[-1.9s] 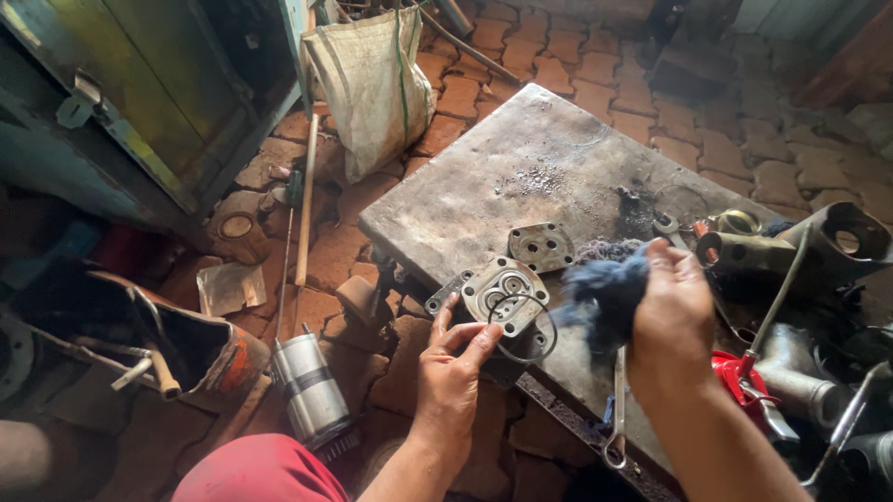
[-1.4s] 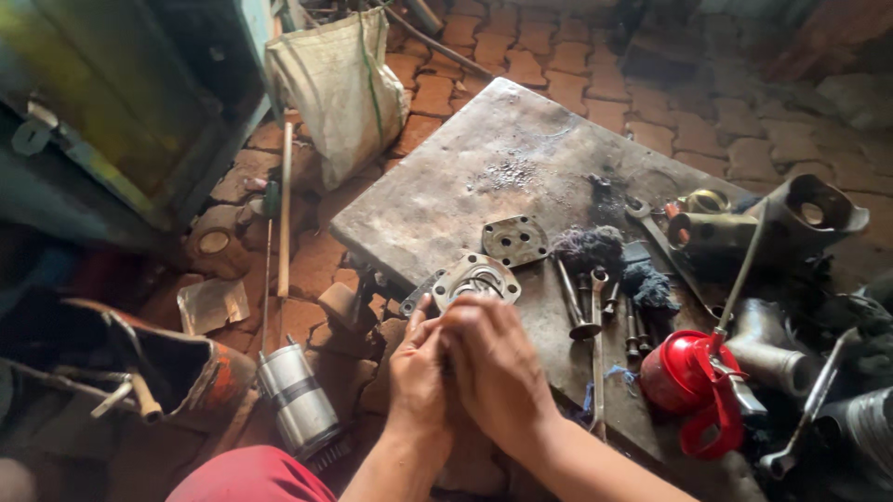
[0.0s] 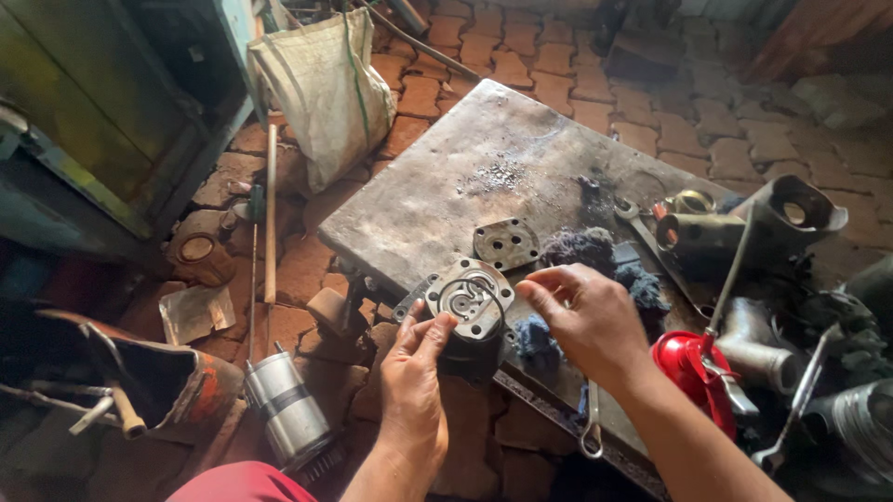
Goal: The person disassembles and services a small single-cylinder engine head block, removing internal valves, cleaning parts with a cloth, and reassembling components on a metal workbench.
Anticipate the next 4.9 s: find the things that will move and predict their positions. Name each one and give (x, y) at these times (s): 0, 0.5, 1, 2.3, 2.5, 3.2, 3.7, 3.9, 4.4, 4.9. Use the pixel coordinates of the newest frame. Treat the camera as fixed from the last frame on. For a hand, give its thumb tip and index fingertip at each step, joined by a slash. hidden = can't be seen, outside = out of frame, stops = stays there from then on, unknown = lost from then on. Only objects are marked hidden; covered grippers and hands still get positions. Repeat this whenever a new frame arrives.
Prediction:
left hand: (442, 324)/(445, 315) (436, 320)/(445, 327) (459, 309)/(420, 301) (450, 305)/(435, 299) (451, 306)/(434, 299) (448, 305)/(436, 299) (455, 311)/(435, 297) stops
right hand: (523, 296)/(529, 288) (484, 274)/(477, 268) (474, 274)/(462, 266) (518, 289)/(495, 267) (525, 314)/(501, 282) (498, 364)/(477, 310) (507, 362)/(486, 304) (510, 345)/(501, 270) (513, 341)/(494, 265) (521, 293)/(517, 254)

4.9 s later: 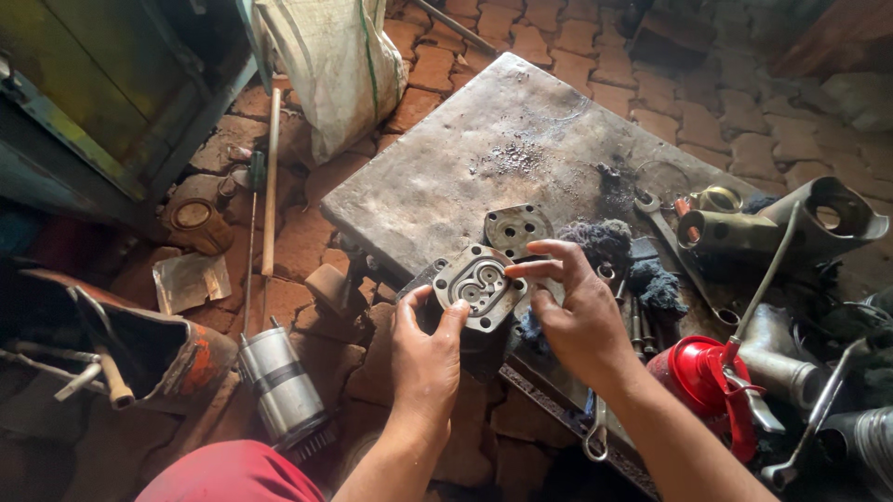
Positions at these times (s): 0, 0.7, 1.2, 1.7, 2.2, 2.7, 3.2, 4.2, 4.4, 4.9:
blue cleaning rag: (532, 326) (532, 326) (532, 326) (532, 326) (532, 326) (532, 326) (532, 326) (532, 326) (532, 326) (544, 290)
right hand: (532, 290)/(530, 248) (507, 278)/(507, 257) (510, 272)/(508, 257) (505, 270)/(507, 257) (502, 271)/(505, 259) (503, 269)/(506, 259) (486, 263)/(499, 259) (494, 255)/(487, 264) (522, 266)/(514, 264) (560, 302)/(558, 287)

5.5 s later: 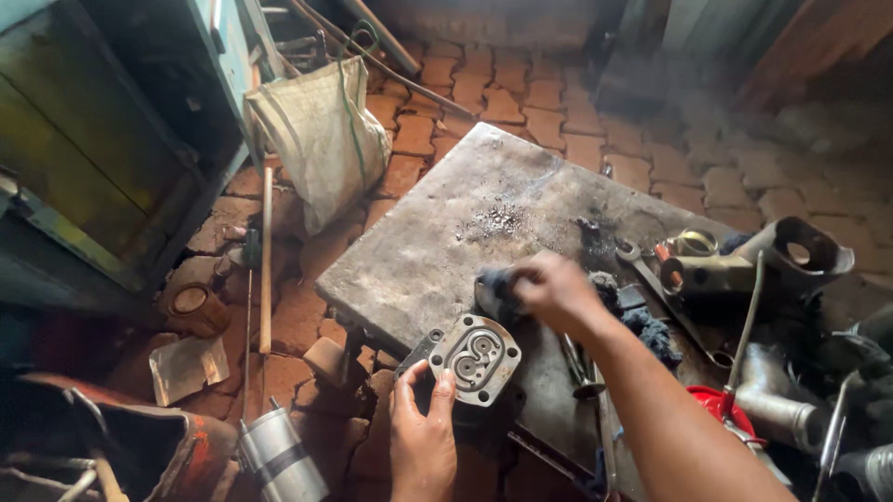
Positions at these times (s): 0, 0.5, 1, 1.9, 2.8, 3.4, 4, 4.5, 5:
blue cleaning rag: (500, 291) (485, 308) (505, 293) (501, 295) (509, 295) (516, 328) (512, 322) (531, 299) (509, 276)
right hand: (510, 289)/(502, 277) (489, 327)/(476, 314) (506, 346)/(505, 293) (515, 340)/(492, 297) (497, 320)/(502, 294) (533, 343)/(527, 343) (528, 341)/(522, 335) (527, 336)/(543, 292) (512, 300)/(510, 284)

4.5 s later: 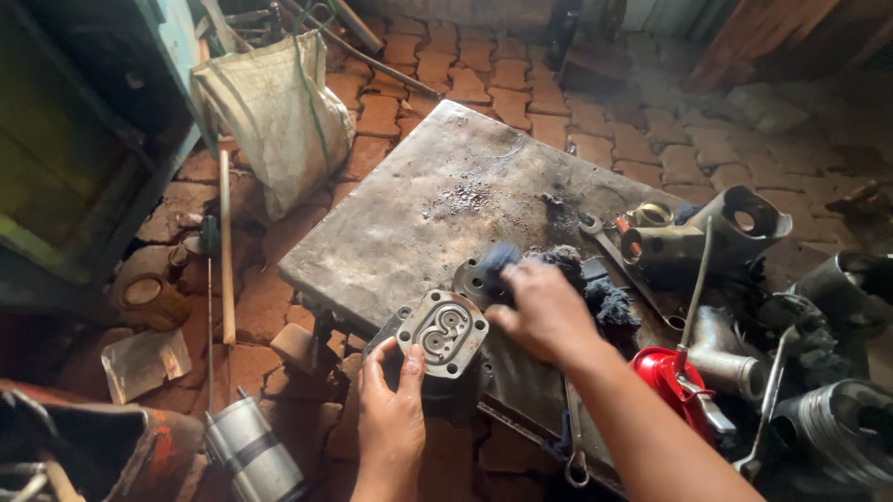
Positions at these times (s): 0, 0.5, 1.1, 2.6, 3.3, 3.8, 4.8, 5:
blue cleaning rag: (500, 268) (476, 244) (525, 330) (530, 347) stops
dark metal cover plate: (481, 282) (481, 282) (481, 282) (541, 278) (519, 277) (521, 286) (526, 275) (529, 276)
right hand: (497, 304)/(511, 261) (482, 270)/(479, 254) (518, 347)/(533, 320) (570, 243)/(518, 263) (531, 241)/(517, 260) (524, 238)/(514, 263) (560, 253)/(542, 254) (559, 259)/(538, 261)

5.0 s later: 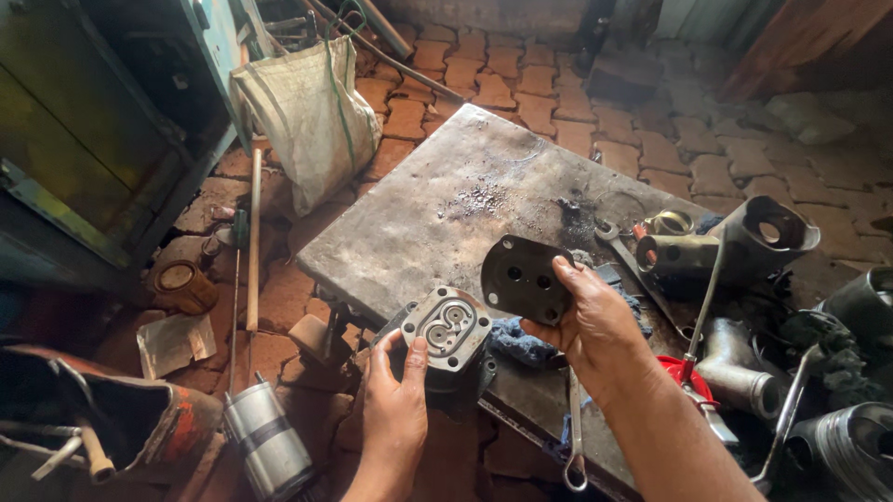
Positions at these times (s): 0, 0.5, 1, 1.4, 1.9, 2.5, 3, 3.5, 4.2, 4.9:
dark metal cover plate: (529, 279) (499, 272) (437, 280) (418, 283) (444, 304) (443, 317) (441, 319) (440, 318) (436, 320) (447, 292)
left hand: (419, 340)/(401, 335) (414, 340)/(398, 332) (377, 334)/(401, 335) (370, 336)/(399, 336) (372, 335)/(404, 332) (416, 340)/(400, 330) (390, 338)/(398, 327) (382, 339)/(399, 329) stops
right hand: (561, 263)/(540, 264) (511, 256)/(515, 248) (450, 289)/(444, 262) (429, 290)/(417, 268) (475, 314)/(472, 289) (496, 344)/(484, 319) (421, 359)/(469, 283) (420, 356)/(460, 286) (413, 359)/(452, 287) (423, 333)/(477, 276)

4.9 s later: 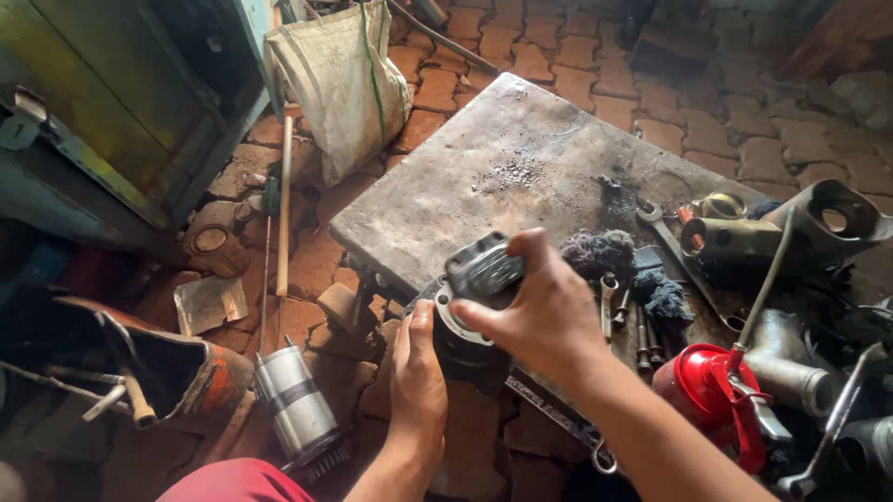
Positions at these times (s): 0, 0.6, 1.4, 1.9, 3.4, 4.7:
dark metal cover plate: (487, 268) (476, 291) stops
steel bolt: hidden hidden hidden hidden (597, 265) (499, 319)
left hand: (415, 308)/(436, 306) (416, 308)/(434, 300) (460, 315)/(434, 306) (457, 313)/(439, 305) (496, 340)/(435, 302) (496, 347)/(428, 293)
right hand: (462, 308)/(519, 252) (452, 334)/(498, 265) (600, 302)/(605, 268) (613, 323)/(610, 288) (612, 244)/(629, 230) (507, 316)/(510, 299)

